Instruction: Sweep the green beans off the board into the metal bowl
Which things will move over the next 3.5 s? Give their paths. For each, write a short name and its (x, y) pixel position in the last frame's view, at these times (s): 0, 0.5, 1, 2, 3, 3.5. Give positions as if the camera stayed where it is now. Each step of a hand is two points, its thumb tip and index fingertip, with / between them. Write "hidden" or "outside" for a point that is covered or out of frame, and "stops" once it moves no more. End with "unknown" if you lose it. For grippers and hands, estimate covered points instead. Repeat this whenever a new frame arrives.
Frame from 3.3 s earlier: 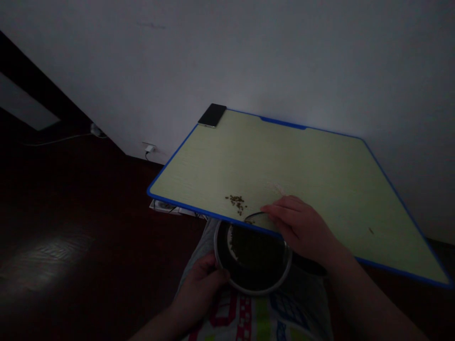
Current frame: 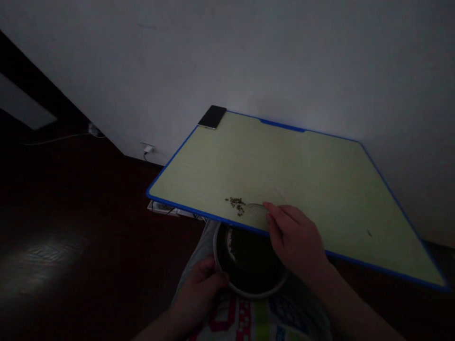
clear plastic scraper: (259, 209) (257, 209) (258, 206) (270, 192) (246, 197) (258, 208)
right hand: (271, 215)/(261, 205) (267, 216)/(257, 207) (269, 212)/(260, 201) (278, 196)/(271, 186) (258, 194)/(245, 190) (273, 208)/(260, 203)

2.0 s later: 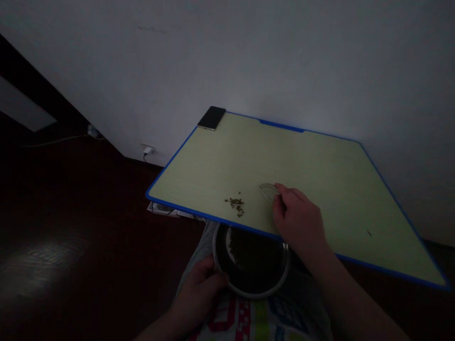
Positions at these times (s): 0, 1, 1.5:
clear plastic scraper: (269, 191) (245, 197) (258, 208)
right hand: (277, 196)/(270, 186) (258, 194)/(244, 190) (273, 207)/(259, 203)

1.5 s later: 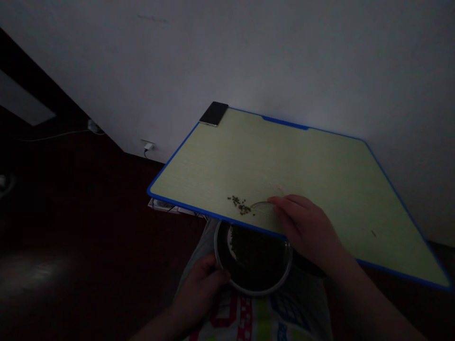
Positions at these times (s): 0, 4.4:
clear plastic scraper: (264, 207) (272, 200)
left hand: (235, 274)/(236, 271) (234, 278)/(235, 244)
right hand: (280, 207)/(265, 202) (284, 205)/(275, 196)

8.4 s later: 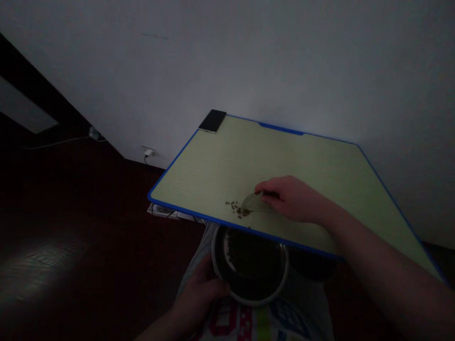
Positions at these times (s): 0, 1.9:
clear plastic scraper: (253, 201) (261, 211)
right hand: (264, 196)/(253, 195) (271, 206)/(259, 206)

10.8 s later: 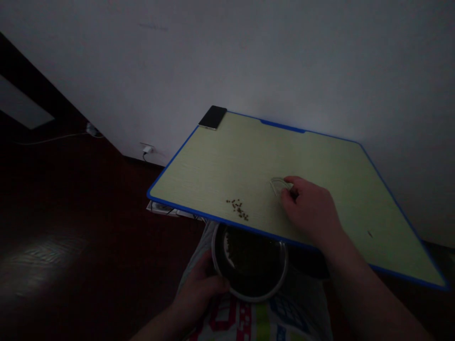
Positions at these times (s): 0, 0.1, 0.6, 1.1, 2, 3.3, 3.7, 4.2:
clear plastic scraper: (280, 186) (278, 187) (256, 199) (253, 201) (253, 186) (252, 205) (261, 214) (258, 212)
right hand: (283, 188)/(278, 183) (282, 191)/(276, 184) (268, 198)/(256, 194) (265, 200)/(254, 195) (258, 189)/(252, 185) (268, 202)/(250, 201) (281, 210)/(261, 210) (278, 209)/(261, 209)

